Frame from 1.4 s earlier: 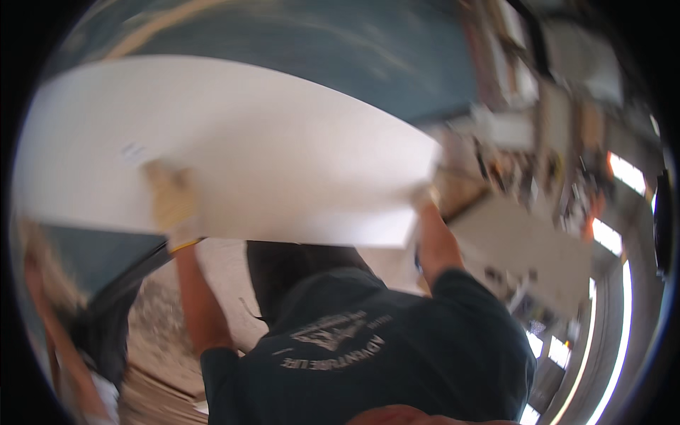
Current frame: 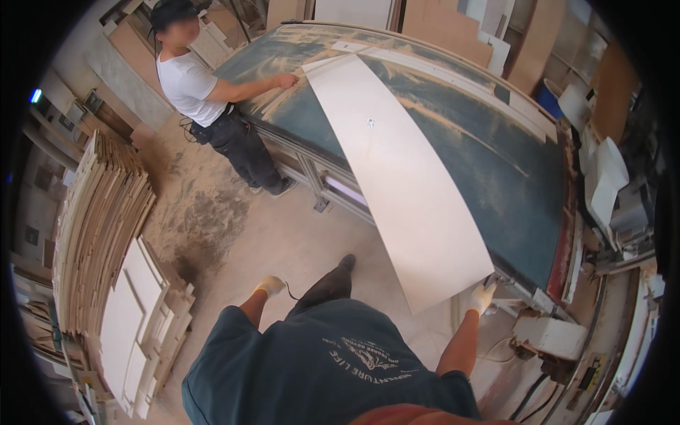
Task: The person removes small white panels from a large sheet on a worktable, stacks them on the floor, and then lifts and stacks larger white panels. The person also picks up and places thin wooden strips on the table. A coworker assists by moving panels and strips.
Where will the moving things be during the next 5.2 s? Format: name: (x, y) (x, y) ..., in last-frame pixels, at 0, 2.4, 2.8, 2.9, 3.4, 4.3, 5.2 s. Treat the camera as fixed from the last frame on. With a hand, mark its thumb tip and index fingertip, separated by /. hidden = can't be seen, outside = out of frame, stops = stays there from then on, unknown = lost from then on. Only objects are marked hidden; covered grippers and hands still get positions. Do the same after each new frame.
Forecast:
large long white panel: (404, 175) (235, 346) (142, 322) (135, 323) (114, 366) (94, 363) (86, 336)
left hand: (284, 287)/(280, 286) (224, 339)/(242, 339) (162, 360)/(168, 350) (161, 360)/(166, 347) (142, 382)/(146, 370) (116, 377)/(119, 372) (127, 370)/(124, 368)
right hand: (482, 286)/(497, 279) outside (352, 382)/(358, 369) (334, 357)/(340, 345) (217, 288)/(232, 286) (113, 241)/(125, 239) (148, 305)/(154, 296)

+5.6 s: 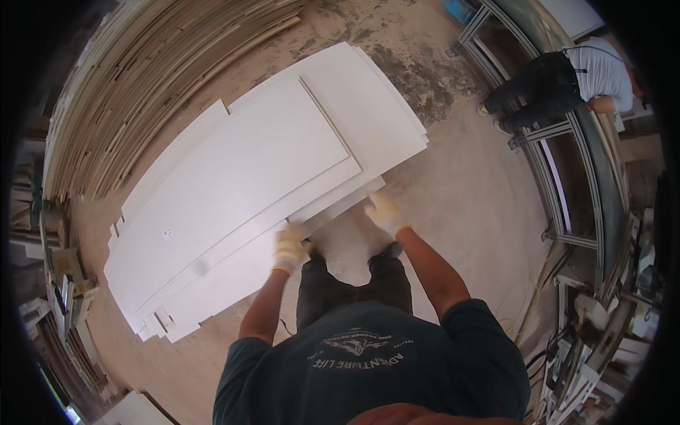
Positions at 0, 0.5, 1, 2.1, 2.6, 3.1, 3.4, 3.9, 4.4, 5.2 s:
left hand: (305, 247)/(298, 235) (412, 229)/(413, 238) (415, 185)/(411, 183) (247, 188)/(241, 179) (253, 140)/(245, 139) (270, 179)/(267, 179) (383, 203)/(377, 207) (451, 169)/(444, 171) (531, 180)/(526, 177) (529, 178)/(521, 178)
right hand: (369, 208)/(372, 194) (414, 243)/(403, 241) (457, 279)/(453, 281) (443, 242)/(439, 241) (444, 270)/(441, 268) (456, 269)/(453, 269) (467, 248)/(464, 247) (488, 263)/(486, 263) (502, 254)/(499, 255) (585, 179)/(586, 172)

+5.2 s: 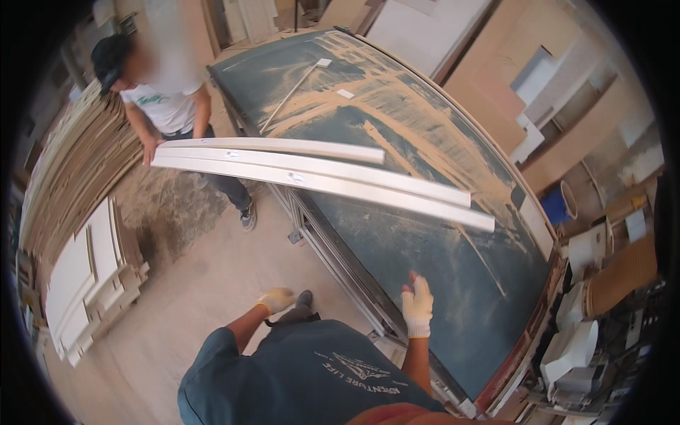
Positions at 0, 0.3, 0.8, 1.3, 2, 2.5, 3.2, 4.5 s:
small white rectangular panel: (534, 225) (534, 225) (534, 225) (534, 225) (517, 239) (439, 265) (259, 300) (83, 367)
left hand: (296, 301)/(292, 300) (368, 296)/(369, 291) (419, 248)/(418, 245) (504, 224)/(508, 215) (499, 231)/(499, 219) (422, 252)/(417, 255) (197, 332)/(206, 323) (88, 375)/(89, 371)
right hand: (409, 289)/(413, 275) (400, 269)/(411, 247) (457, 293)/(463, 290) (523, 267)/(529, 269) (530, 277)/(530, 283) (474, 296)/(468, 297) (332, 276)/(323, 278) (81, 344)/(86, 347)

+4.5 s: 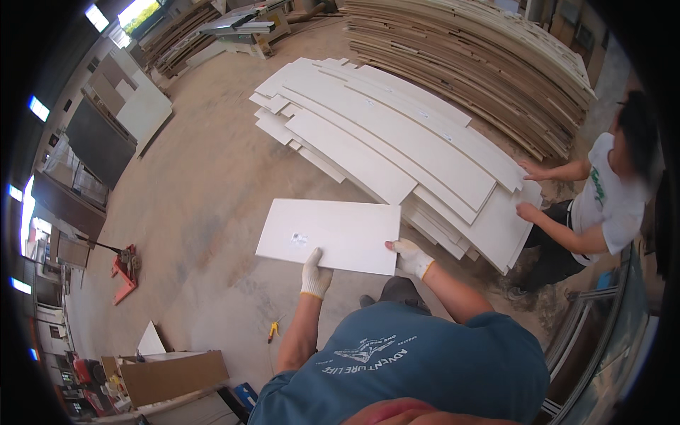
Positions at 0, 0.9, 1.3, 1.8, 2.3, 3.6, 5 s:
small white rectangular panel: (329, 236) (308, 115) (270, 80) (315, 90) (313, 85) hidden hidden
left hand: (319, 250)/(322, 242) (297, 113)/(300, 114) (264, 78)/(265, 81) (304, 91)/(309, 96) (309, 99)/(303, 103) (381, 361)/(378, 365) (601, 351)/(598, 348)
right hand: (384, 243)/(375, 243) (387, 175)/(385, 177) (346, 227)/(346, 232) (302, 170)/(306, 176) (274, 193)/(277, 200) (381, 349)/(386, 343) (593, 379)/(588, 384)

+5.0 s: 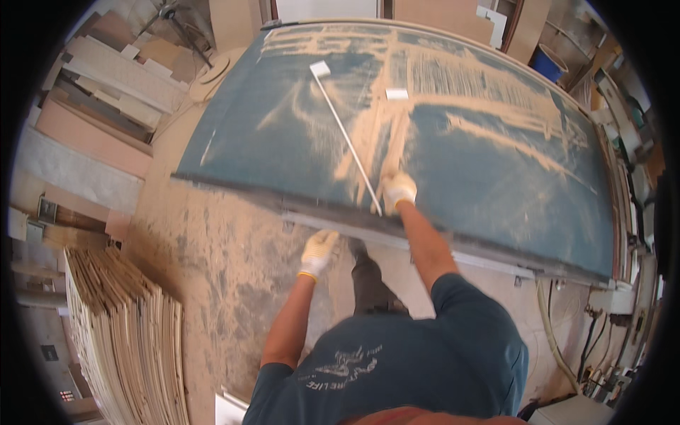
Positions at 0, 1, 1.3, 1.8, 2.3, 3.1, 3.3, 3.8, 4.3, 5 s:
thin strip with square white end: (347, 138) (292, 125) (289, 131) (281, 122) (193, 176) (114, 211) (87, 215) (60, 298) hidden hidden
short thin white offcut strip: (396, 93) (374, 77) (383, 100) (405, 122) (464, 147) (228, 112) (175, 133) (96, 205) hidden hidden
left hand: (336, 235)/(334, 233) (277, 209)/(280, 208) (293, 189)/(296, 196) (288, 173)/(287, 178) (211, 254)/(208, 254) (140, 255)/(140, 256) (114, 240)/(115, 243) (64, 301)/(70, 300) (62, 256)/(63, 258) (123, 187)/(125, 189)
right hand: (386, 180)/(397, 178) (406, 114)/(411, 108) (390, 141)/(387, 146) (408, 161)/(411, 160) (467, 179)/(469, 186) (254, 120)/(260, 123) (192, 134)/(195, 136) (111, 200)/(111, 200) (62, 273)/(61, 272) (141, 155)/(144, 155)

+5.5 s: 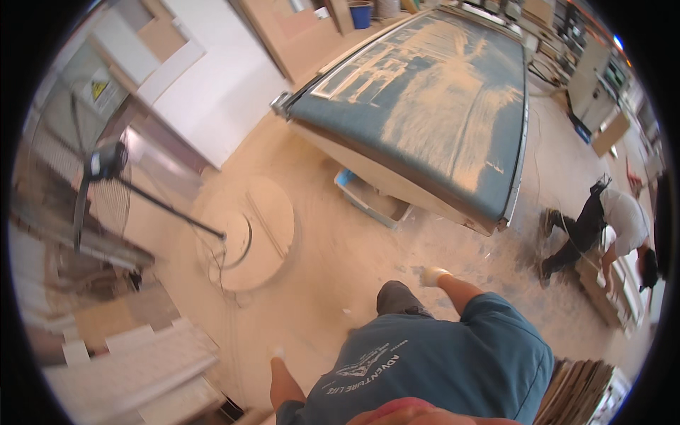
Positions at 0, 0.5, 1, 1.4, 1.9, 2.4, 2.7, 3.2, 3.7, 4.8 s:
long thin strip with hooked end: (351, 67) (351, 67) (361, 59) (393, 70) (413, 110) (404, 175) (447, 226) (435, 151) (431, 153) (397, 175)
straight thin wooden strip: hidden hidden hidden hidden hidden hidden (428, 110) (445, 89) (454, 117) (423, 106)
tiny wood scrap: hidden hidden hidden (390, 30) (390, 30) (390, 30) (390, 30) (390, 30) (412, 66) hidden
left hand: (287, 338)/(285, 339) (310, 175)/(312, 177) (329, 97)/(324, 97) (357, 127)/(355, 129) (377, 152)/(375, 158) (421, 180)/(415, 184) (418, 184)/(415, 186) (385, 194)/(383, 203) (414, 81)/(416, 81) (298, 217)/(293, 221)
right hand: (422, 282)/(424, 280) (412, 239)/(411, 239) (392, 192)/(393, 197) (370, 103)/(376, 104) (374, 182)/(372, 188) (288, 352)/(290, 355) (364, 323)/(362, 328) (419, 178)/(424, 187) (414, 214)/(416, 218) (427, 211)/(433, 202)

